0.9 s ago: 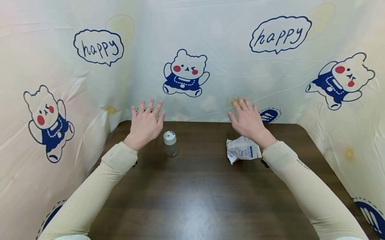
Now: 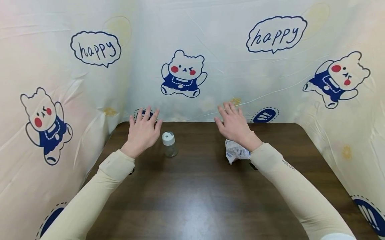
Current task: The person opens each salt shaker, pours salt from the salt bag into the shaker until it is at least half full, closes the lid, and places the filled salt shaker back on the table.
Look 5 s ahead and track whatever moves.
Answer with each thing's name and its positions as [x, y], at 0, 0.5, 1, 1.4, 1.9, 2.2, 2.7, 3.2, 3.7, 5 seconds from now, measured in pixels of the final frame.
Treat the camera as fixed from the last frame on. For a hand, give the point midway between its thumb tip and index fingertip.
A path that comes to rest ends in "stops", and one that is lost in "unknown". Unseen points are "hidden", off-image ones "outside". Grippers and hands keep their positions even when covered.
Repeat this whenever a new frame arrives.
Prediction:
left hand: [154, 115] [154, 120] [153, 123] [153, 126] [153, 132] [154, 135] [155, 142] [158, 144] [162, 147] [166, 146]
right hand: [211, 112] [207, 115] [202, 116] [199, 117] unknown

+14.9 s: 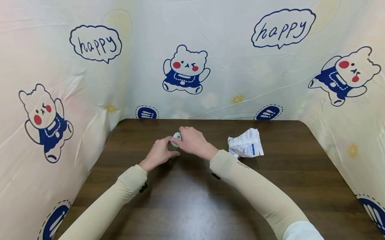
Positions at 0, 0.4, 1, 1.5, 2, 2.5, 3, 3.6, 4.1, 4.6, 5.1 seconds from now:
pale green shaker lid: [177, 138] [176, 139] [175, 139] [175, 140] [178, 141] [181, 143] [188, 146] [196, 151] [206, 157] [211, 160] [215, 163]
right hand: [170, 138] [170, 139] [168, 137] [168, 139] [171, 141] [173, 142] [180, 145] [189, 151] [198, 156] [204, 159] [208, 162]

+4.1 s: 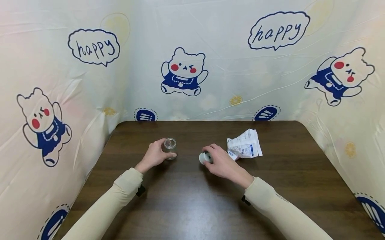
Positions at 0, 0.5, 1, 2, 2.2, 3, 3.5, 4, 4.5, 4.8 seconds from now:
pale green shaker lid: [205, 158] [210, 161] [214, 164] [221, 165] [222, 165] [224, 166] [227, 167] [231, 169] [233, 171] [235, 171]
left hand: [167, 149] [167, 150] [167, 149] [166, 149] [167, 149] [166, 149] [166, 149] [165, 150] [163, 150] [156, 156]
right hand: [197, 158] [203, 160] [207, 163] [213, 165] [214, 165] [216, 165] [220, 166] [223, 168] [225, 170] [227, 170]

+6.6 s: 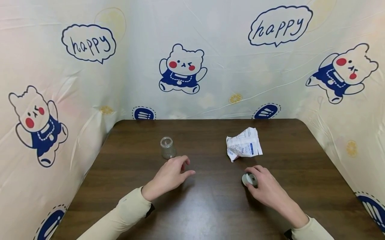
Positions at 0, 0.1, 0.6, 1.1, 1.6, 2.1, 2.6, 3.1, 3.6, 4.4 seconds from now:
right hand: [241, 178] [242, 178] [244, 180] [244, 181] [244, 182] [244, 177] [258, 163] [255, 147] [244, 143] [240, 139]

